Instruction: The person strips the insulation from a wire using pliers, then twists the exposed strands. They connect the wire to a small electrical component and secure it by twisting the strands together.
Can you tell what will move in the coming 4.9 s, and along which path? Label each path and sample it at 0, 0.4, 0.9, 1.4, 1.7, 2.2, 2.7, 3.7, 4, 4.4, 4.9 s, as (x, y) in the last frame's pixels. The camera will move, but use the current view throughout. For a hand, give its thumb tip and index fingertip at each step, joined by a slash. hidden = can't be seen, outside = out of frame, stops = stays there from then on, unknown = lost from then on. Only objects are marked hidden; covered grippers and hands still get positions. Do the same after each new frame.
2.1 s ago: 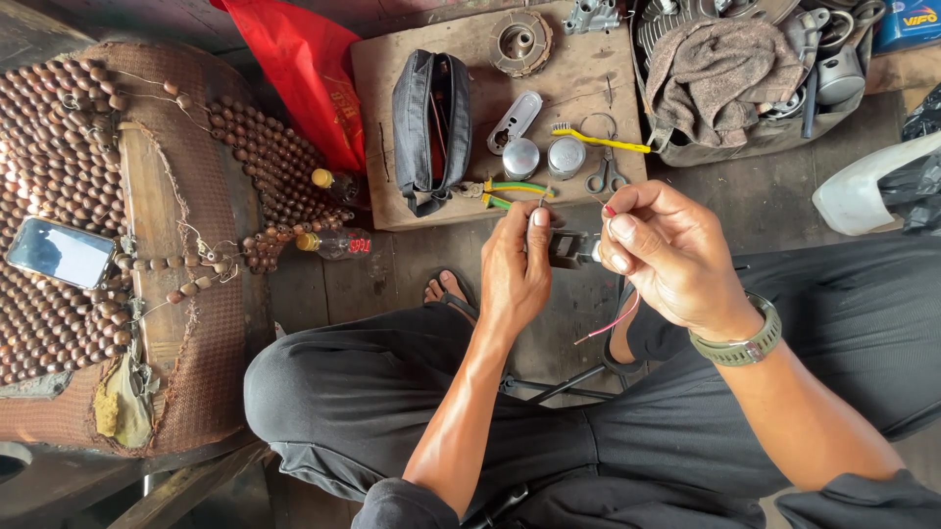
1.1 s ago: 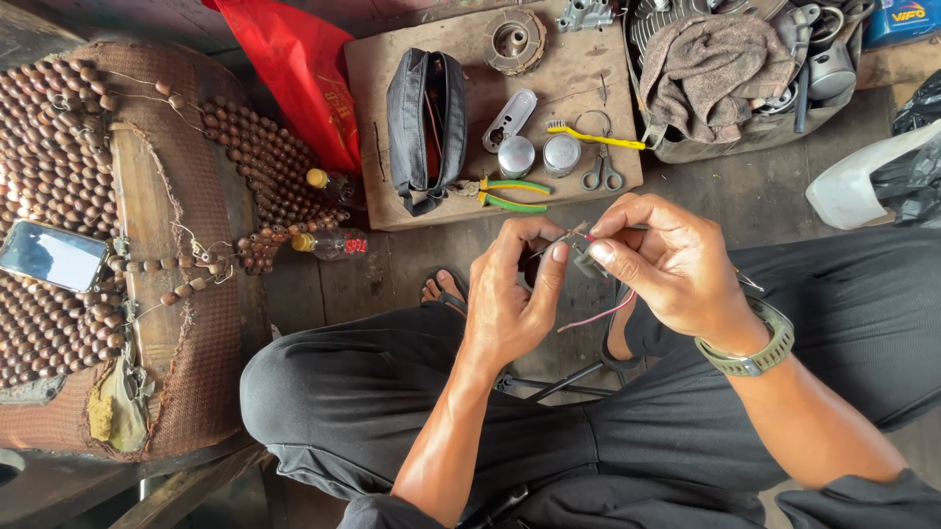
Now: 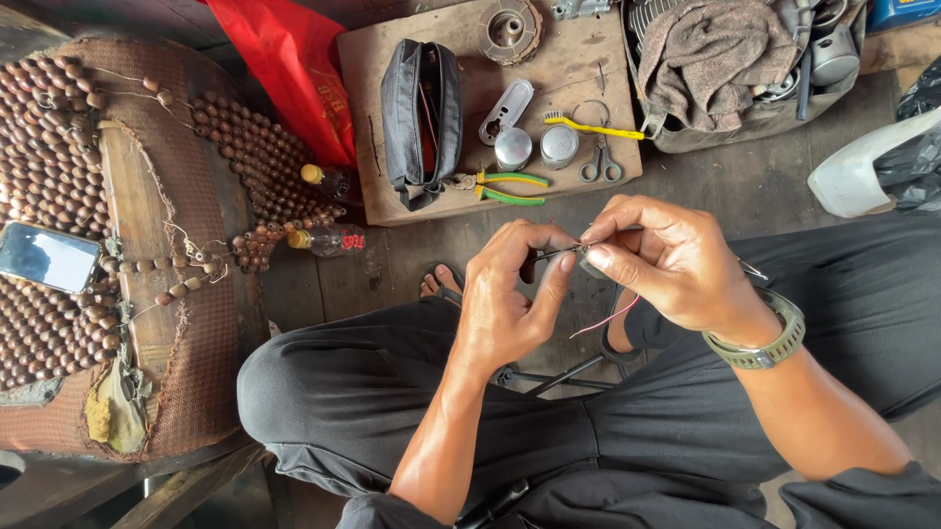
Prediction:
small finned electrical component with wires: (591, 264) (591, 262) (583, 263) (587, 257) (592, 272) (594, 271) (601, 267) (587, 273) (591, 266) (610, 276) (614, 291)
left hand: (575, 250)/(576, 245) (585, 262)/(582, 259) (575, 266)/(574, 269) (569, 253)/(573, 250) (573, 257)/(573, 254) (576, 260)/(580, 251) (587, 268)/(577, 242) (555, 251)/(568, 261) (569, 265)/(566, 240) (592, 277)/(589, 270) (587, 280)/(582, 272)
right hand: (596, 256)/(585, 242) (594, 258)/(593, 250) (592, 259)/(589, 251) (605, 253)/(601, 243) (600, 257)/(592, 223) (600, 248)/(593, 236) (605, 244)/(594, 248) (597, 262)/(586, 271) (608, 260)/(601, 263) (617, 274)/(613, 265) (617, 273)/(616, 275)

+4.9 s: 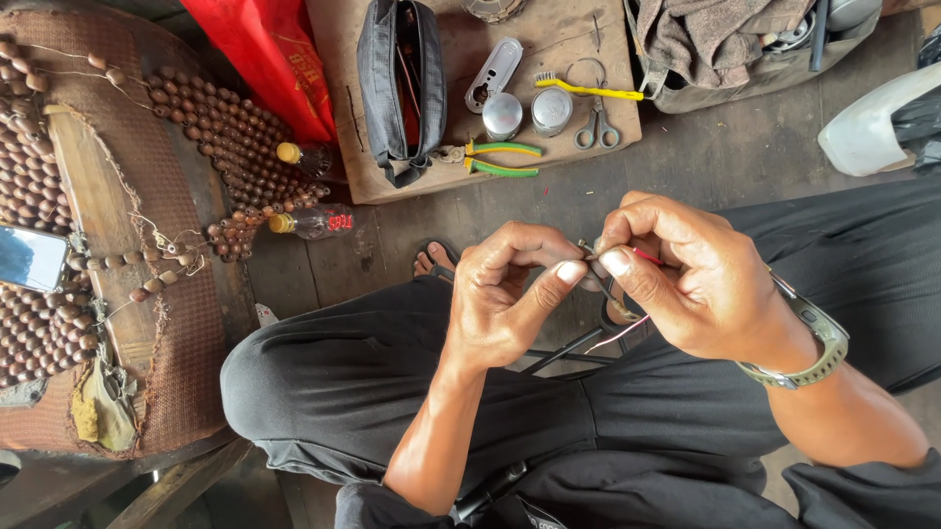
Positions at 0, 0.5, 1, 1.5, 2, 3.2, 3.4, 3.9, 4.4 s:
small finned electrical component with wires: (607, 279) (603, 274) (600, 272) (608, 283) (602, 273) (597, 256) (603, 259) (612, 277) (606, 260)
left hand: (578, 268)/(572, 259) (555, 269)/(564, 239) (571, 272)/(574, 265) (576, 274)/(576, 265) (579, 265)/(579, 261) (585, 280)/(581, 254) (587, 279)/(582, 268) (579, 276)/(583, 269) (594, 272)/(584, 248)
right hand: (610, 259)/(610, 260) (612, 261)/(612, 253) (612, 267)/(609, 254) (610, 271)/(606, 257) (609, 272)/(605, 256) (609, 263)/(615, 269) (617, 270)/(623, 276) (625, 265)/(627, 272) (623, 246)/(624, 250)

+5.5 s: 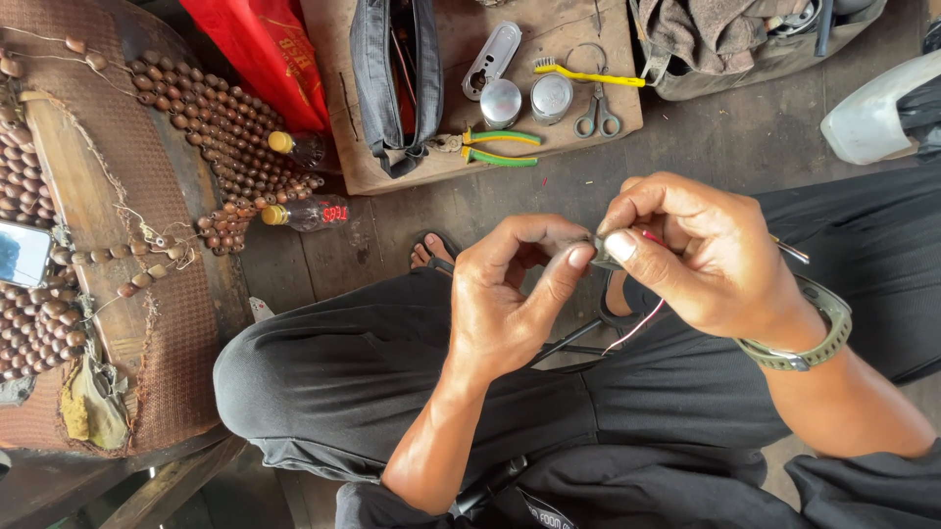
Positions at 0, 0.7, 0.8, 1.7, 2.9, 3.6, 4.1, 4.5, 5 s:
small finned electrical component with wires: (604, 253) (579, 214) (576, 203) (487, 247) (468, 263) (474, 255) (486, 249) (487, 241) (495, 238)
black-handled scissors: (598, 110) (598, 110) (598, 110) (598, 110) (597, 121) (577, 294) (580, 288) (578, 284) (589, 286)
left hand: (585, 253)/(579, 240) (544, 225)/(550, 216) (539, 221)/(548, 216) (466, 230)/(474, 235) (482, 248)/(480, 245) (507, 276)/(506, 267) (522, 273)/(522, 271) stops
right hand: (616, 247)/(611, 236) (610, 184)/(603, 171) (598, 184)/(594, 174) (522, 251)/(522, 233) (589, 136)/(609, 133) (606, 351)/(570, 285) (600, 338)/(572, 281) (594, 324)/(598, 280) (602, 328)/(607, 290)

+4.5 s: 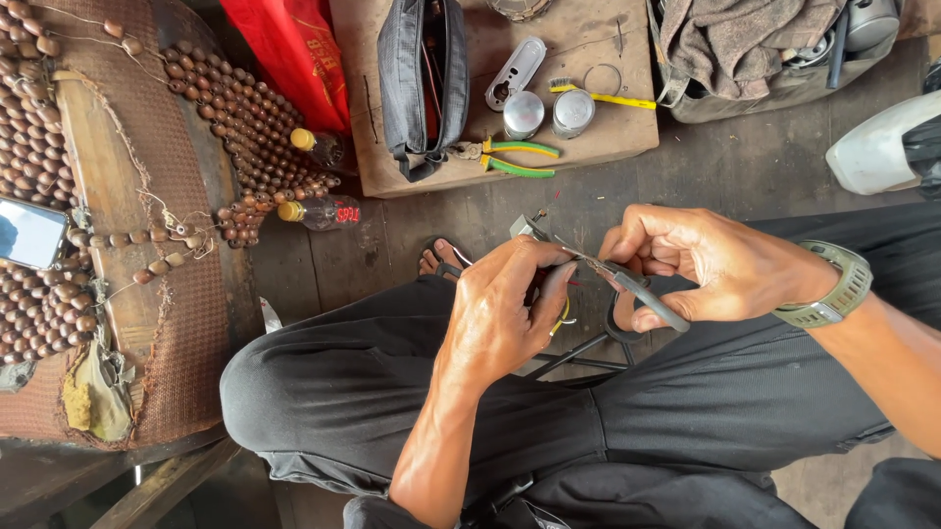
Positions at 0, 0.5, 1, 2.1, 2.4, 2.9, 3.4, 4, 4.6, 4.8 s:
small finned electrical component with wires: (529, 235) (538, 232) (544, 232) (563, 237) (545, 234) (512, 225) (529, 242) (551, 237) (571, 239) (579, 245)
black-handled scissors: (623, 281) (630, 286) (638, 290) (648, 298) (608, 233) (553, 230) (567, 238) (601, 257) stops
left hand: (564, 267)/(564, 265) (571, 271)/(571, 268) (578, 270)/(575, 270) (585, 275)/(579, 279) (566, 265)/(569, 262) (548, 241)/(548, 236) (531, 233)/(530, 227) (535, 231)/(541, 219) (559, 226)/(568, 223) (554, 224)/(557, 218)
right hand: (633, 323)/(639, 279) (638, 328)/(647, 290) (650, 334)/(658, 286) (660, 341)/(666, 292) (615, 275)/(615, 231) (578, 230)/(563, 211) (552, 231)/(550, 227) (580, 259)/(580, 229) (589, 253)/(575, 230) (611, 236)/(599, 228)

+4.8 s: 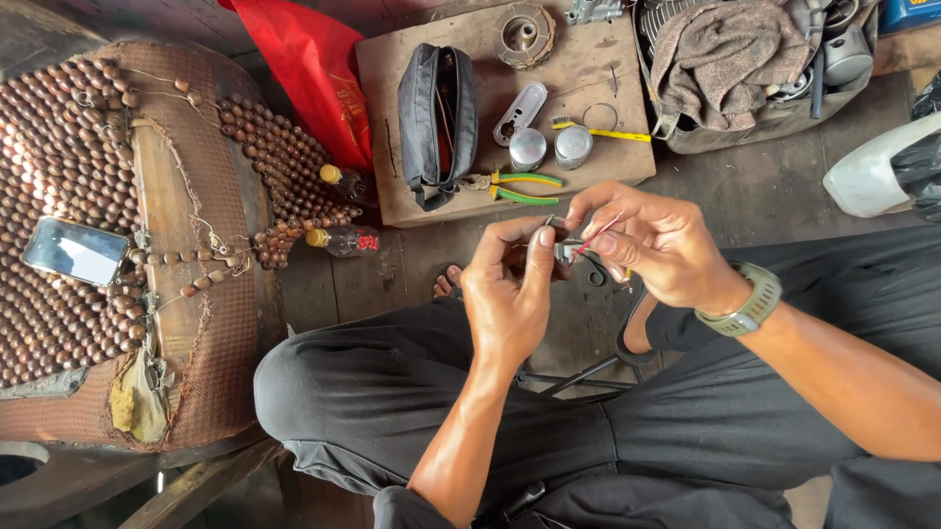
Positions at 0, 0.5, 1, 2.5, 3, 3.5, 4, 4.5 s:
small finned electrical component with wires: (568, 251) (576, 264) (582, 261) (586, 226) stops
left hand: (545, 233)/(548, 228) (564, 246)/(563, 239) (561, 250)/(568, 250) (564, 216)/(550, 234) (562, 216)/(547, 234) (563, 217)/(546, 235) (564, 217)/(542, 236) (558, 212)/(536, 231)
right hand: (595, 242)/(584, 236) (579, 255)/(579, 260) (585, 241)/(581, 232) (691, 222)/(689, 208) (689, 223)/(687, 212) stops

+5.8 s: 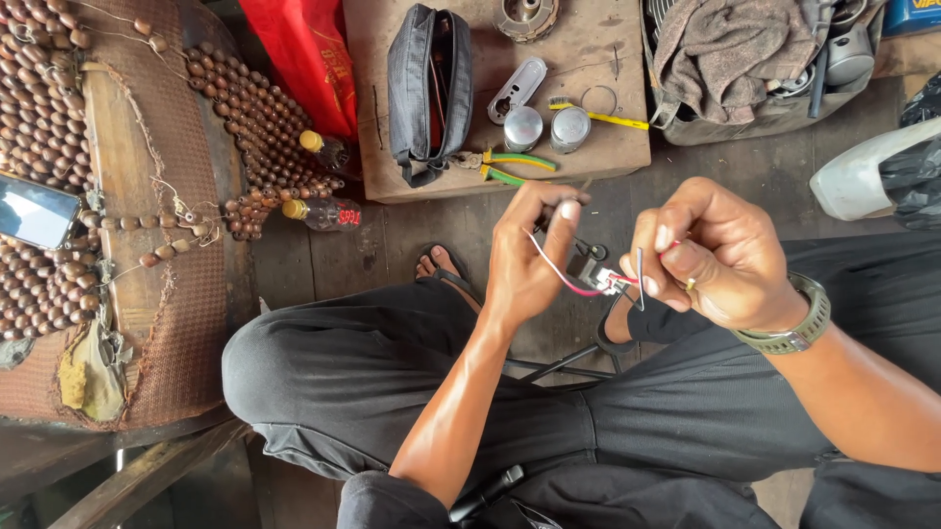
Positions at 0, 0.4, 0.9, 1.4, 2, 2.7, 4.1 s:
small finned electrical component with wires: (591, 272) (592, 255) (602, 261) (609, 265) (607, 261) (596, 259) (610, 264)
left hand: (569, 205)/(586, 203) (588, 233)/(591, 215) (593, 247)/(597, 233) (601, 255)/(603, 237) (591, 243)/(595, 243) (583, 241)/(587, 252) (598, 252)/(610, 255)
right hand: (673, 252)/(670, 248) (616, 249)/(614, 244) (610, 258)/(602, 245) (616, 259)/(606, 239) (608, 267)/(608, 245) (614, 261)/(615, 258) (623, 270)/(619, 260)

